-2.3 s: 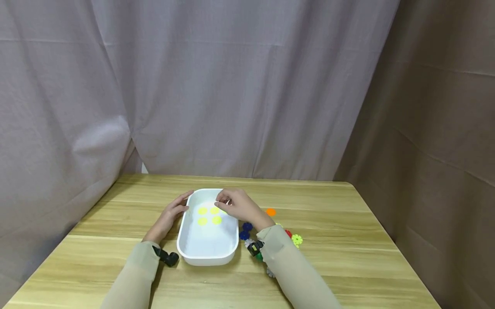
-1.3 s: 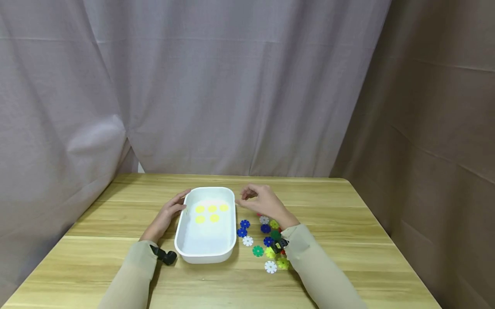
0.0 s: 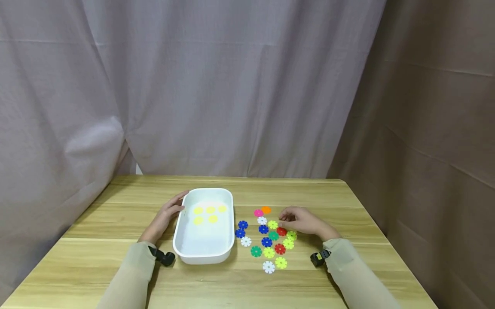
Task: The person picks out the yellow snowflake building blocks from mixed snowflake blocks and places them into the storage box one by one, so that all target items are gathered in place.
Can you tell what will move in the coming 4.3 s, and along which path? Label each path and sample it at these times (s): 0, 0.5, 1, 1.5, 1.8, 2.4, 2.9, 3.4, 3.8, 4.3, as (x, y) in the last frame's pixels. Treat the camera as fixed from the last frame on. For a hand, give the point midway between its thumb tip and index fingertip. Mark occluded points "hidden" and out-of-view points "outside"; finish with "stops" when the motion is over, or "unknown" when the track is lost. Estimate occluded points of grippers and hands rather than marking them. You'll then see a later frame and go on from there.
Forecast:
yellow snowflake block: (273, 225) (272, 225) (272, 224) (272, 224) (273, 223) (273, 222) (273, 222) (273, 221) (272, 219) (251, 208)
right hand: (287, 221) (282, 223) (281, 223) (282, 224) (281, 223) (281, 220) (281, 220) (281, 220) (281, 218) (261, 207)

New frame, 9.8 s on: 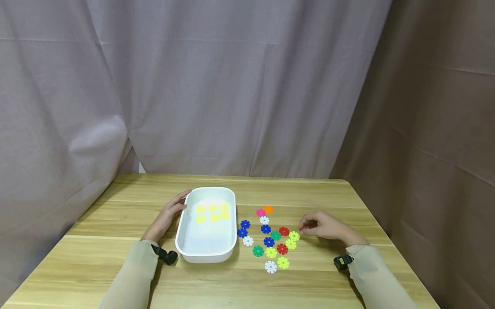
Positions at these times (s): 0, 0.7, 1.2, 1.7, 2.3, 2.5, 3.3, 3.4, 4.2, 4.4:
yellow snowflake block: (294, 236) (294, 236) (294, 235) (296, 234) (299, 232) (298, 232) (297, 230) (298, 229) (295, 220) (284, 211)
right hand: (307, 230) (305, 233) (305, 232) (307, 233) (309, 231) (310, 232) (308, 229) (308, 228) (303, 215) (294, 207)

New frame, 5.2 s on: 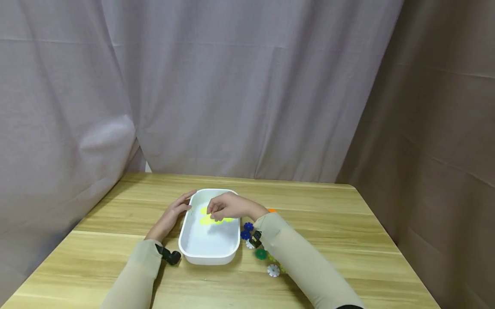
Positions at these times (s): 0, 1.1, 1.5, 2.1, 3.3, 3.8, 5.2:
yellow snowflake block: (207, 221) (199, 231) stops
right hand: (220, 215) (213, 223) (216, 221) (225, 220) (251, 214) (276, 213) (305, 243)

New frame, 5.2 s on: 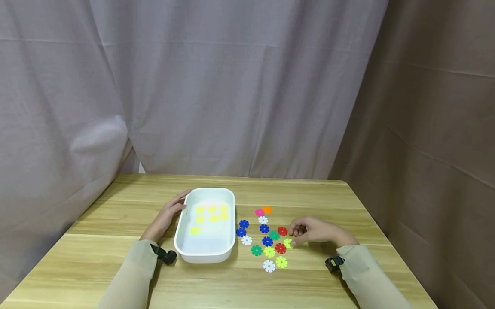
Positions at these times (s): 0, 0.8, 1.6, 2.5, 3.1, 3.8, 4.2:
yellow snowflake block: (288, 244) (288, 242) (288, 241) (290, 237) (288, 231) (285, 228) (262, 221)
right hand: (299, 239) (299, 239) (299, 239) (302, 237) (298, 230) (295, 226) (274, 220)

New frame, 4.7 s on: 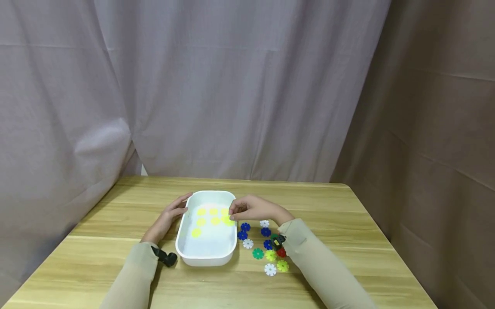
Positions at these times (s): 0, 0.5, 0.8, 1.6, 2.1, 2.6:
yellow snowflake block: (230, 221) (212, 224) (210, 228) (211, 232) stops
right hand: (240, 218) (221, 219) (219, 223) (218, 225) (216, 224) (215, 221)

